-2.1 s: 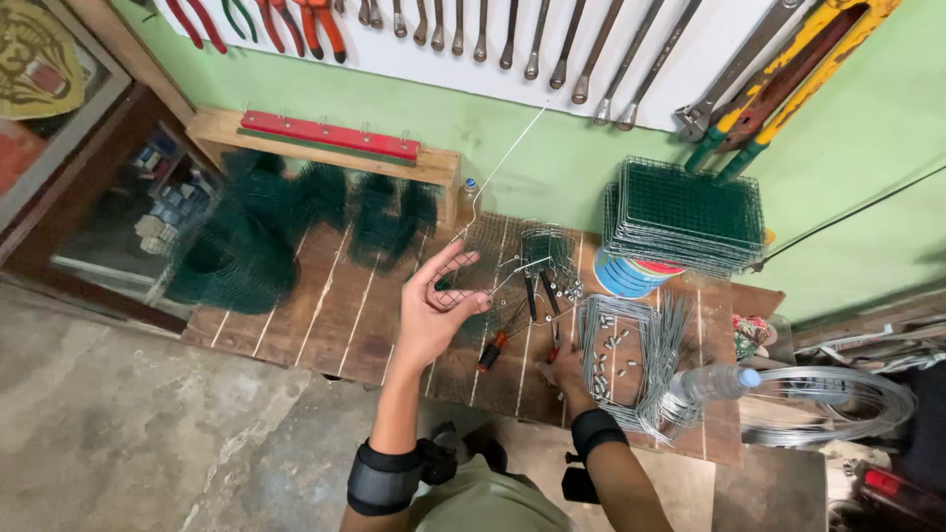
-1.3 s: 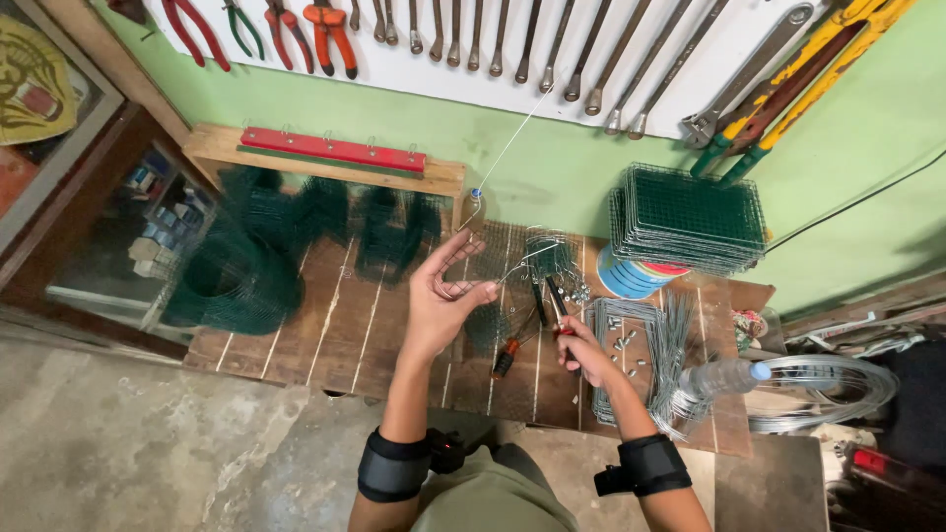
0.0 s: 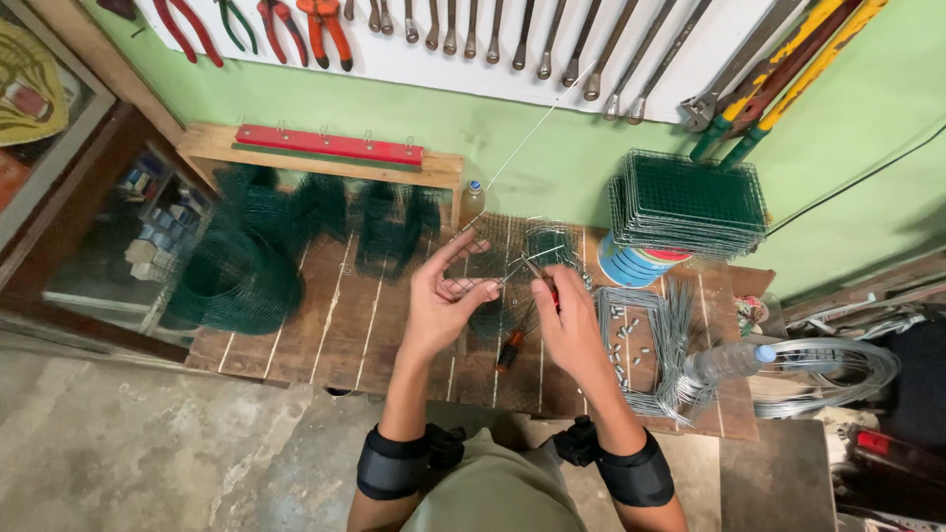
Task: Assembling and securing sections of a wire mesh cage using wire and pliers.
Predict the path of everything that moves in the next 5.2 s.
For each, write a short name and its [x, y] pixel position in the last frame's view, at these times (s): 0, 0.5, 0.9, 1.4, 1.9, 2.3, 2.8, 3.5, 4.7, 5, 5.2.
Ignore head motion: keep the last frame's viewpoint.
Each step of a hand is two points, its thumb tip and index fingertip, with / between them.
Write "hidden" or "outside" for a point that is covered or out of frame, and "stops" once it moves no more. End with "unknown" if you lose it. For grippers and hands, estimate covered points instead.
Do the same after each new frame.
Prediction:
red-handled pliers: [547, 285] [547, 288] [555, 289] [562, 284] [530, 285] [526, 280] [522, 290] [525, 295] [543, 308] stops
wire mesh panel with bent wire frame: [497, 251] [496, 254] [499, 262] [507, 270] [494, 256] [494, 261] [490, 261] [487, 263] [499, 268] stops
left hand: [489, 285]/[470, 229] [486, 289]/[469, 232] [489, 303]/[473, 238] [498, 313]/[491, 248] [487, 281]/[476, 242] [490, 282]/[491, 259] [488, 283]/[475, 245] [492, 292]/[463, 238] [496, 300]/[474, 238] stops
right hand: [539, 283]/[544, 275] [538, 287]/[545, 279] [535, 288]/[550, 278] [536, 301]/[552, 275] [526, 286]/[514, 277] [528, 277]/[516, 277] [527, 278]/[518, 286] [537, 276]/[514, 285] [550, 281]/[528, 308] stops

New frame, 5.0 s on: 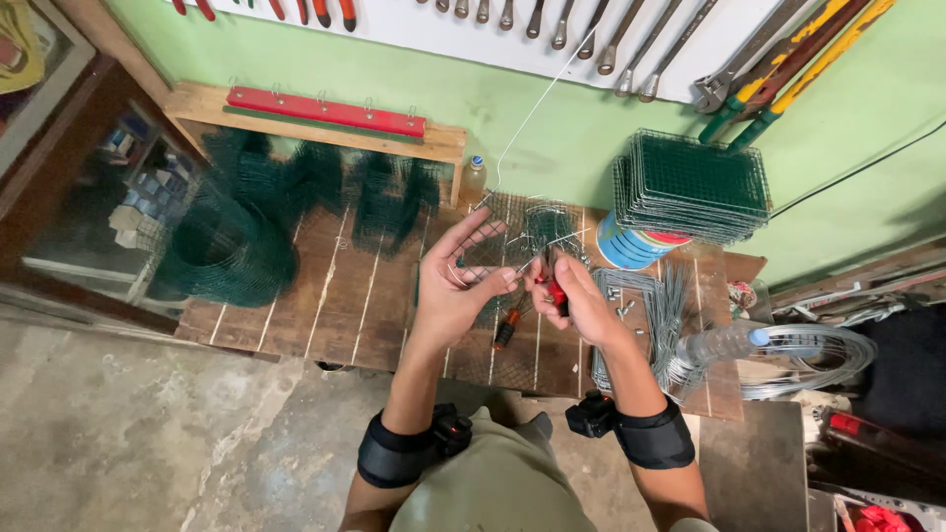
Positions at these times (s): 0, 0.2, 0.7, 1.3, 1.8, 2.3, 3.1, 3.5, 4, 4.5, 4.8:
red-handled pliers: [553, 285] [552, 284] [548, 287] [539, 281] [538, 276] [536, 274] [594, 247] [584, 255] [593, 254] [597, 238] [597, 237]
wire mesh panel with bent wire frame: [507, 239] [508, 239] [509, 240] [520, 245] [523, 251] [507, 238] [508, 251] [506, 241] [512, 238] stops
left hand: [506, 274]/[484, 209] [509, 273]/[486, 211] [509, 277]/[489, 212] [516, 282]/[500, 220] [519, 288]/[512, 227] [507, 275]/[482, 212] [481, 255]/[479, 224] [482, 242]/[480, 221] [493, 246]/[489, 231] [499, 251]/[499, 235] [501, 255]/[505, 240]
right hand: [565, 254]/[537, 277] [562, 255]/[541, 281] [564, 259]/[536, 287] [561, 262]/[527, 271] [561, 271]/[527, 266] [546, 261]/[530, 257] [554, 238]/[550, 242] [558, 242]/[548, 234] [563, 237]/[558, 234] [567, 222]/[568, 229] [566, 219]/[574, 233]

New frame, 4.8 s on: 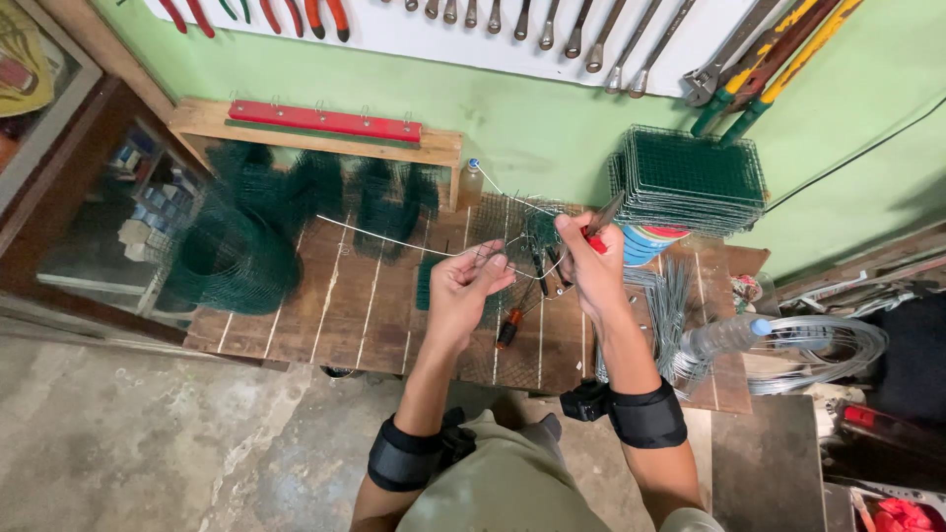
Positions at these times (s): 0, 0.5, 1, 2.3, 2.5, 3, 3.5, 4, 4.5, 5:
red-handled pliers: [594, 238] [570, 291] [562, 291] [554, 293] [550, 292] [541, 282] [539, 281] [540, 285] [584, 241] [542, 286]
wire mesh panel with bent wire frame: [516, 239] [514, 233] [511, 233] [504, 233] [502, 231] [496, 229] [492, 229] [488, 231] [501, 241] [493, 241]
left hand: [500, 258]/[503, 244] [488, 253]/[493, 249] [486, 255]/[493, 252] [484, 253]/[490, 246] [483, 253]/[489, 243] [478, 249]/[485, 240] [477, 248]/[483, 240] [473, 250]/[480, 242] [480, 263]/[487, 251] [493, 262]/[486, 232]
right hand: [562, 221]/[571, 235] [535, 281]/[542, 263] [535, 279]/[534, 261] [527, 277]/[528, 256] [543, 283]/[528, 254] [536, 281]/[520, 255] [539, 283]/[520, 251] [526, 264]/[519, 252] [551, 226]/[553, 222] [522, 278]/[516, 260]

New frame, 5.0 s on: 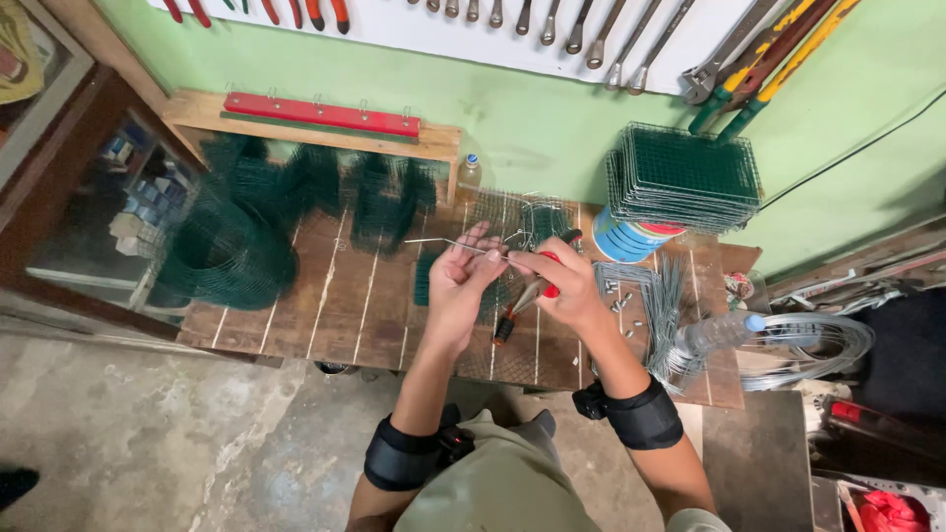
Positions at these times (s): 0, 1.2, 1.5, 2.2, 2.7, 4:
red-handled pliers: [544, 278] [555, 286] [559, 279] [561, 263] [530, 265] [568, 254]
wire mesh panel with bent wire frame: [495, 233] [504, 227] [501, 222] [495, 228] [488, 214] [502, 228]
left hand: [495, 255]/[487, 224] [506, 260]/[499, 248] [517, 260]/[511, 245] [515, 256]/[498, 249] [510, 239]/[490, 231] [522, 257]/[503, 239]
right hand: [524, 270]/[518, 252] [518, 271]/[527, 261] [531, 265]/[550, 253] [538, 254]/[543, 255] [531, 255]/[513, 269] [542, 254]/[558, 231]

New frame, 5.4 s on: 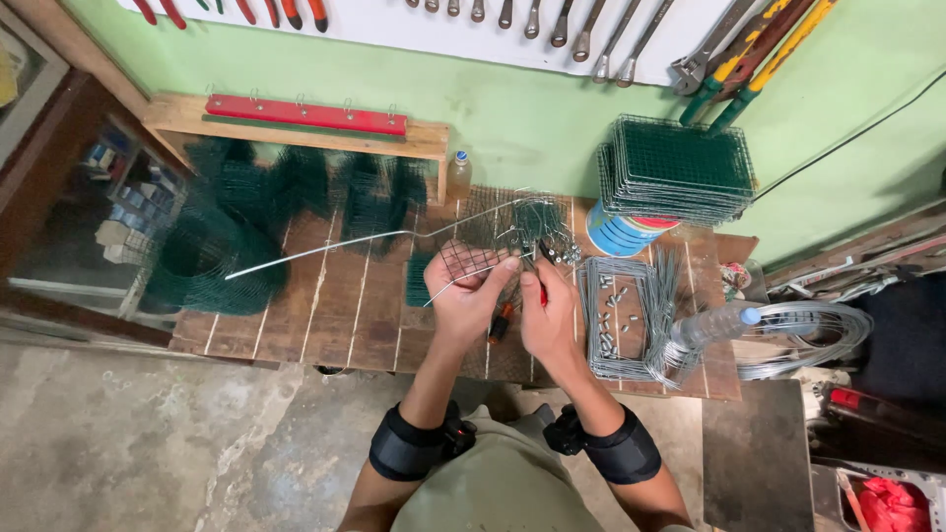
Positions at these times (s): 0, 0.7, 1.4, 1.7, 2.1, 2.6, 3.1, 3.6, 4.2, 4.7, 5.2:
red-handled pliers: [538, 281] [537, 280] [598, 249] [609, 231] [579, 251] [539, 267] [535, 269] [535, 271] [532, 271] [531, 268] [536, 263]
wire mesh panel with bent wire frame: [485, 239] [483, 239] [515, 250] [541, 272] [495, 240] [484, 215] [475, 210] [478, 207] [483, 199] [480, 198] [466, 208]
left hand: [510, 264]/[490, 259] [508, 257]/[489, 263] [511, 272]/[501, 244] [521, 302]/[524, 234] [474, 228]/[457, 191] [501, 250]/[479, 210] [499, 243]/[487, 223] [502, 240]/[492, 226] [505, 239]/[495, 228] [503, 235]/[493, 224] [498, 233]/[483, 222]
right hand: [524, 272]/[528, 280] [525, 270]/[529, 287] [580, 237]/[578, 252] [591, 222]/[574, 214] [553, 245]/[549, 254] [539, 240]/[525, 240] [530, 245]/[519, 240] [531, 246]/[520, 239] [529, 243]/[515, 241] [531, 239]/[518, 246] [524, 240]/[514, 233]

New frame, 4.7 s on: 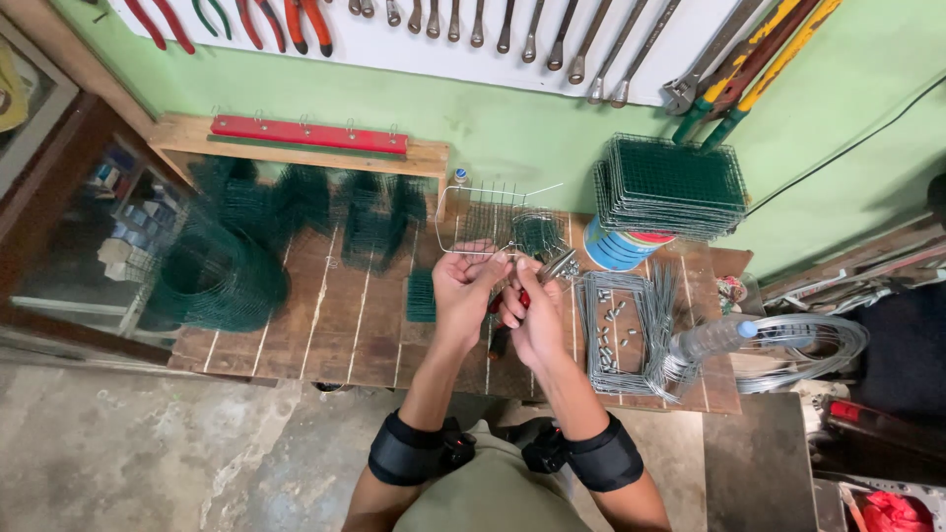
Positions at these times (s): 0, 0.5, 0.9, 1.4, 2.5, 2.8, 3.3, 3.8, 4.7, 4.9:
red-handled pliers: [528, 291] [533, 286] [543, 280] [552, 288] [528, 273] [526, 275] [515, 288] [548, 267] [540, 289] [544, 297]
wire mesh panel with bent wire frame: [477, 222] [463, 232] [467, 231] [475, 238] [469, 244] [465, 244] [478, 261] [468, 244] [467, 254] [483, 263]
left hand: [500, 258]/[490, 247] [495, 256]/[480, 245] [499, 255]/[483, 245] [513, 263]/[495, 259] [508, 263]/[489, 263] [504, 263]/[480, 268] [502, 268]/[485, 275] [498, 271]/[481, 258] [507, 275]/[488, 264] [515, 281]/[511, 272]
right hand: [527, 263]/[514, 269] [521, 264]/[511, 256] [516, 268]/[513, 254] [524, 269]/[524, 262] [524, 274]/[513, 280] [521, 274]/[508, 271] [522, 267]/[512, 308] [524, 268]/[533, 248] [522, 285]/[532, 278] [530, 289]/[539, 302]

